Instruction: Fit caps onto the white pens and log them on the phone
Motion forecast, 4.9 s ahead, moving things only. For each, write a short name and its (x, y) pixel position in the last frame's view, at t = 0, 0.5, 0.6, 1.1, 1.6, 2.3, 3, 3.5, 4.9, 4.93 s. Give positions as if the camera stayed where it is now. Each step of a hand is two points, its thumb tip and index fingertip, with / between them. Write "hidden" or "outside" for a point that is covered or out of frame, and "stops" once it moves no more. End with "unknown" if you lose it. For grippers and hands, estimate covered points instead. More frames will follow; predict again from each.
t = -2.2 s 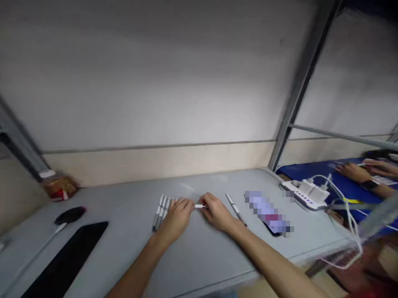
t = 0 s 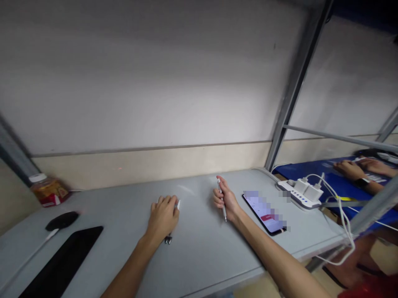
white pen with grey grip: (222, 201) (224, 199) (223, 199) (223, 199) (225, 203) (229, 208) stops
white pen with grey grip: hidden hidden hidden hidden (175, 217) (194, 211) (196, 204) (193, 204) (197, 211) (197, 211)
left hand: (175, 208)/(178, 207) (180, 209)/(181, 209) (181, 210)/(181, 210) (179, 211)/(181, 211) (180, 211)/(182, 207) (195, 212)/(195, 211) (188, 206)/(190, 208) (180, 206)/(183, 214) (194, 211)/(194, 217) (193, 211)/(194, 217)
right hand: (220, 182)/(218, 182) (222, 180)/(222, 183) (221, 181)/(218, 183) (217, 195)/(218, 194) (225, 202)/(219, 195) (200, 207)/(197, 208) (205, 197)/(207, 211) (202, 204)/(199, 206) (202, 212)/(199, 208) (201, 212)/(198, 209)

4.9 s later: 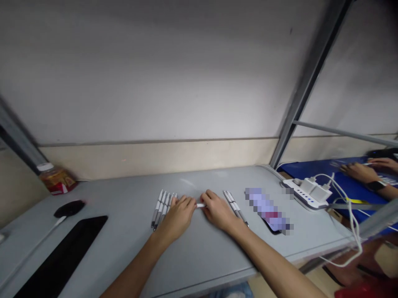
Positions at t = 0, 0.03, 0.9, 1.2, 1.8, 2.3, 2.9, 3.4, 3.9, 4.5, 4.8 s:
white pen with grey grip: (200, 205) (200, 205) (203, 198) (187, 194) (198, 199) (197, 202) (198, 200) (197, 202) (197, 204) (198, 204) (201, 204)
left hand: (196, 206)/(196, 211) (196, 206)/(196, 211) (192, 202)/(200, 200) (186, 195)/(191, 194) (193, 202)/(197, 202) (196, 204)/(197, 206) (196, 202)/(197, 199) (195, 204)/(195, 206) (195, 204)/(196, 210) (191, 204)/(192, 211) (194, 204)/(195, 209)
right hand: (204, 207)/(201, 203) (203, 207)/(201, 203) (210, 199)/(208, 199) (215, 183)/(211, 184) (206, 200)/(197, 196) (201, 204)/(198, 204) (202, 202)/(200, 202) (202, 203)/(200, 204) (200, 205)/(200, 207) (203, 206)/(203, 214) (206, 204)/(205, 212)

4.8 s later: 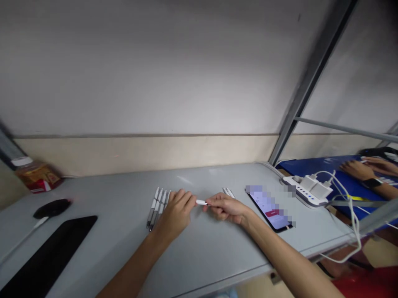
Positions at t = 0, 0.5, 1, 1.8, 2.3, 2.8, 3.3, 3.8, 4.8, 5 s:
white pen with grey grip: (201, 203) (223, 191) (229, 196) (226, 196) (224, 196) hidden hidden hidden hidden hidden
white pen with grey grip: hidden hidden hidden hidden (176, 207) (178, 208) (190, 200) (197, 197) stops
left hand: (193, 203)/(194, 207) (185, 197)/(189, 195) (172, 201)/(174, 200) (175, 202)/(178, 199) (178, 205)/(182, 202) (178, 207)/(183, 203) (188, 204)/(192, 201) (191, 199)/(192, 202) (189, 200)/(189, 205) (190, 201)/(191, 200)
right hand: (206, 203)/(205, 211) (231, 173)/(227, 175) (228, 175)/(227, 174) (224, 176)/(221, 179) (219, 192)/(218, 190) (228, 199)/(219, 185) (211, 196)/(208, 181) (205, 195)/(206, 204) (205, 199)/(203, 200) (207, 196)/(203, 197)

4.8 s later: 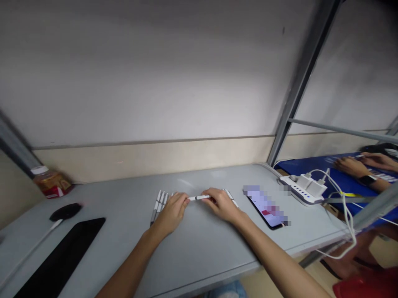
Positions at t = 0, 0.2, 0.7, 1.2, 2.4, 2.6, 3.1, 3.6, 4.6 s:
left hand: (188, 200)/(189, 205) (189, 201)/(190, 201) (189, 201)/(190, 204) (191, 202)/(191, 208) (195, 204)/(199, 204) (191, 202)/(198, 199) (189, 198)/(194, 196) (187, 198)/(193, 195) (191, 201)/(192, 203)
right hand: (203, 199)/(201, 200) (205, 197)/(202, 198) (205, 201)/(203, 200) (205, 203)/(199, 202) (208, 202)/(203, 202) (211, 198)/(206, 197) (207, 199)/(204, 196) (210, 195)/(205, 193) (204, 204)/(201, 196)

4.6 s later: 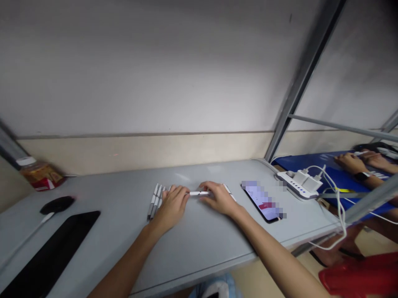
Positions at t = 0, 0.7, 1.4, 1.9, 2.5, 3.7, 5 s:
white pen with grey grip: (198, 194) (197, 191) (196, 193) (196, 194) (196, 193) (224, 187) hidden
white pen with grey grip: hidden hidden hidden hidden hidden (168, 208) (189, 197)
left hand: (189, 196)/(190, 198) (186, 194)/(188, 195) (187, 195)/(190, 199) (186, 195)/(187, 200) (186, 195)/(188, 200) (170, 194)/(168, 192) (189, 197)/(195, 193)
right hand: (202, 198)/(199, 191) (202, 193)/(202, 190) (205, 189)/(205, 200) (202, 195)/(202, 196) (203, 193)/(202, 200) (222, 172)/(221, 168) (198, 203)/(195, 184)

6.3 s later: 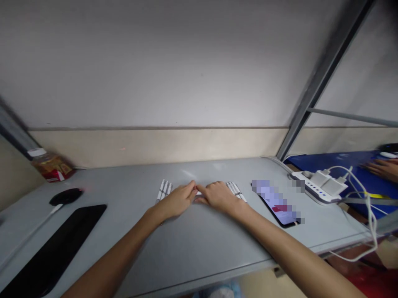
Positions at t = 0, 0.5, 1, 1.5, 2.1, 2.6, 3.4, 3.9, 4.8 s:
white pen with grey grip: (198, 193) (201, 197) (202, 197) (203, 195) (193, 182) (201, 190) (198, 192) (197, 191) (197, 194)
left hand: (198, 190)/(197, 196) (195, 196)/(197, 203) (198, 199)/(199, 200) (198, 197)/(200, 200) (190, 184)/(195, 180) (196, 192)/(200, 192) (195, 192)/(196, 195) (193, 190)/(194, 195) (193, 195)/(194, 202)
right hand: (196, 199)/(199, 192) (204, 199)/(202, 195) (203, 200)/(202, 196) (210, 196)/(205, 194) (214, 179)/(213, 179) (207, 192)/(201, 189) (202, 192)/(199, 193) (203, 191)/(201, 193) (201, 197)/(200, 198)

